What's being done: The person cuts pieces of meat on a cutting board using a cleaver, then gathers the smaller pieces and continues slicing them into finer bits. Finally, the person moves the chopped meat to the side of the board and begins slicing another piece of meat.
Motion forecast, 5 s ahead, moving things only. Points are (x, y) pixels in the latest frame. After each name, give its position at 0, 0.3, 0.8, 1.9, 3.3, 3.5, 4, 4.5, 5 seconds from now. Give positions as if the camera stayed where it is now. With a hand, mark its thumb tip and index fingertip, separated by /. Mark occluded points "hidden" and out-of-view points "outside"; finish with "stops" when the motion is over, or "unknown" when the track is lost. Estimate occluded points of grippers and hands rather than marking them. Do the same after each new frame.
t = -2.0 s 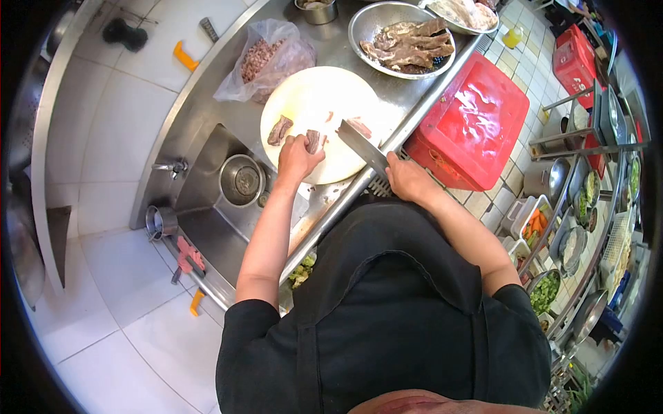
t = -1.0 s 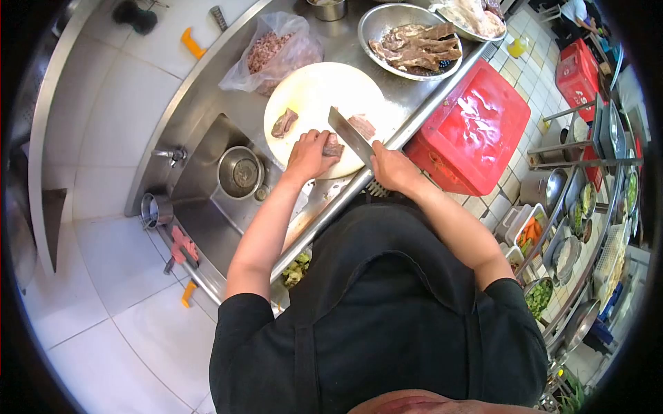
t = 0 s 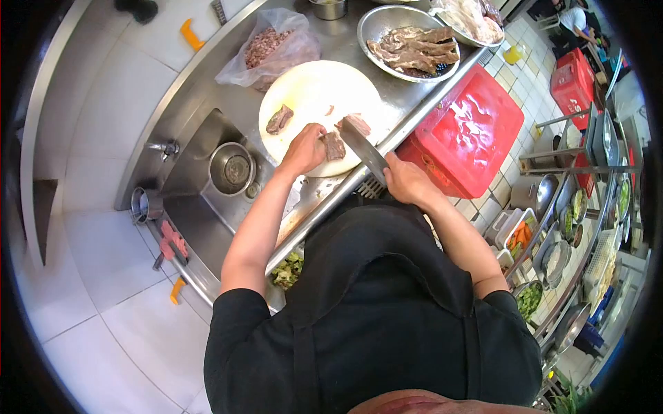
steel cleaver: (364, 149) (356, 145) (346, 138) (342, 144) (333, 140) (330, 133) (333, 142) (332, 136) (337, 147)
left hand: (324, 149)/(324, 127) (336, 158)/(329, 133) (335, 155)/(332, 136) (335, 157)/(333, 137) (329, 148)/(327, 139) (328, 146)/(326, 137) stops
right hand: (388, 168)/(392, 163) (379, 166)/(382, 160) (370, 163)/(371, 159) (368, 173)/(370, 166) (354, 171)/(355, 163) (355, 159)/(356, 150) (359, 173)/(359, 165) (353, 166)/(354, 158) (363, 178)/(363, 169)

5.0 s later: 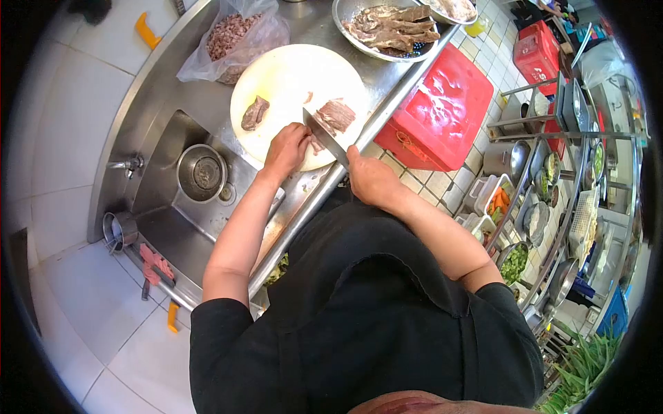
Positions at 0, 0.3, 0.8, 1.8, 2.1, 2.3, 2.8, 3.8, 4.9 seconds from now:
steel cleaver: (326, 138) (324, 137) (319, 129) (319, 138) (314, 131) (323, 123) (380, 129) (368, 129) (369, 135)
piece of cooked meat: (315, 143) (315, 143) (314, 141) (313, 142) (313, 144) (314, 139) (326, 131) (316, 126) (310, 134)
small meat scrap: (308, 97) (308, 97) (308, 97) (308, 97) (308, 97) (308, 97) (308, 97) (308, 97) (294, 103)
left hand: (309, 135)/(309, 130) (308, 136)/(309, 130) (304, 136)/(305, 131) (305, 137)/(305, 134) (307, 139)/(306, 134) (310, 146)/(306, 134) (317, 144)/(352, 103) (336, 135)/(303, 106) (289, 101)/(287, 103)
right hand: (359, 168)/(357, 158) (355, 166)/(353, 158) (352, 159)/(350, 147) (348, 168)/(348, 158) (343, 161)/(342, 153) (346, 151)/(351, 143) (393, 156)/(400, 150) (389, 153)/(392, 146) (389, 162)/(392, 152)

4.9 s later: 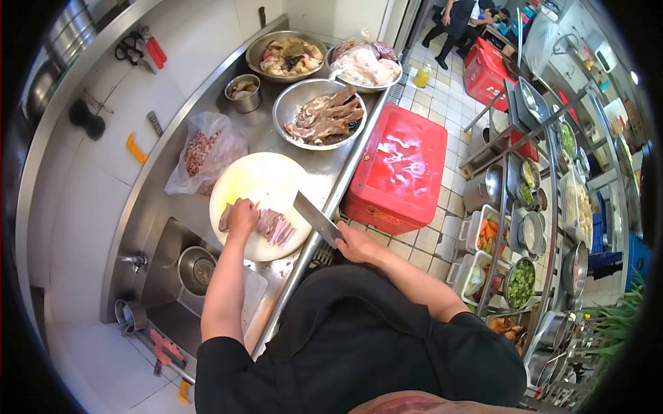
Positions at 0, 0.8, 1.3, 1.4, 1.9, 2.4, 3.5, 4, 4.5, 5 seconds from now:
steel cleaver: (317, 218) (315, 216) (298, 210) (296, 209) (287, 213) (293, 211) (284, 217) (279, 217) (271, 204) (283, 218)
left hand: (254, 204)/(252, 205) (274, 217)/(259, 208) (294, 237)/(285, 224) (296, 238)/(289, 225) (278, 219)/(256, 213) (267, 215)/(257, 210) (271, 217)/(269, 215) stops
right hand: (339, 237)/(341, 227) (338, 238)/(338, 227) (322, 228)/(321, 217) (320, 228)/(320, 217) (310, 231)/(308, 219) (316, 229)/(314, 218) (315, 237)/(318, 233) (313, 240)/(313, 236) (302, 225)/(302, 221) (314, 240)/(314, 235)

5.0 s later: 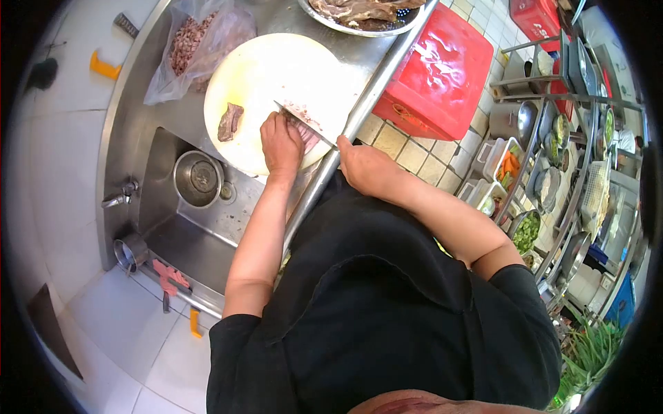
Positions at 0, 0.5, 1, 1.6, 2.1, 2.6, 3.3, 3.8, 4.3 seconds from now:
steel cleaver: (307, 124) (303, 120) (299, 125) (306, 133) (286, 115) (297, 126) (302, 135) (282, 118) (298, 136)
left hand: (289, 121)/(284, 111) (285, 124)/(281, 116) (287, 124)/(283, 114) (284, 127)/(281, 118) (282, 126)/(281, 120) (280, 124)/(276, 118) (280, 127)/(276, 121) stops
right hand: (349, 157)/(348, 149) (348, 150)/(347, 142) (343, 157)/(341, 150) (353, 168)/(352, 159) (328, 136)/(326, 127) (343, 150)/(342, 142) (347, 160)/(347, 154) (325, 141)/(323, 132) (347, 169)/(343, 158)

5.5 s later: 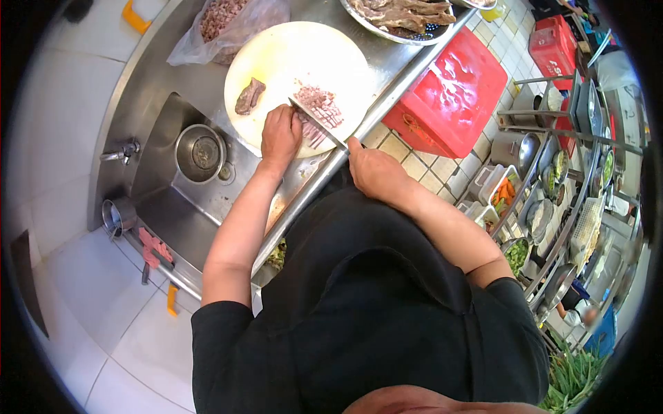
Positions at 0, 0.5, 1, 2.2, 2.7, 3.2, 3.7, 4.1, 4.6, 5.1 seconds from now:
steel cleaver: (318, 123) (310, 105) (312, 123) (294, 108) (310, 132) (294, 112) (309, 133) (288, 120) (300, 128) (292, 107)
left hand: (296, 115)/(293, 108) (295, 114)/(292, 110) (297, 121)/(295, 114) (296, 122)/(294, 116) (292, 124)/(290, 117) (289, 125)/(288, 120) (289, 126)/(287, 120) (286, 127)/(285, 123) (288, 128)/(287, 123) (308, 138)/(298, 125)
right hand: (358, 157)/(357, 150) (348, 139)/(348, 133) (350, 157)/(350, 150) (333, 134)/(333, 126) (344, 165)/(349, 156) (332, 143)/(334, 133) (346, 168)/(346, 159) (326, 152)/(329, 143) (330, 160)/(338, 153) (327, 134)/(333, 127)

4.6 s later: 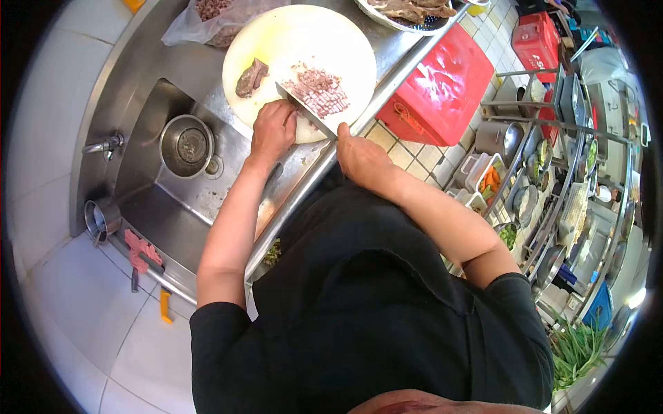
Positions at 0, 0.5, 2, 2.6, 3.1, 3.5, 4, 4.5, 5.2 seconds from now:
steel cleaver: (307, 111) (303, 88) (345, 96) (335, 81) outside outside (354, 23) (368, 65) (345, 89)
piece of cooked meat: (316, 93) (318, 88) (332, 92) (318, 70) outside outside hidden hidden hidden
left hand: (293, 111)/(293, 106) (314, 122)/(304, 109) (344, 91)/(337, 68) (325, 67)/(321, 57) outside outside outside (303, 17)/(298, 20) (327, 66)/(310, 43)
right hand: (340, 144)/(347, 137) (340, 116)/(345, 109) (355, 125)/(357, 128) (349, 112)/(347, 114) (285, 14)/(286, 19) outside (384, 52)/(383, 57) (389, 97)/(388, 99) (366, 110)/(369, 114)

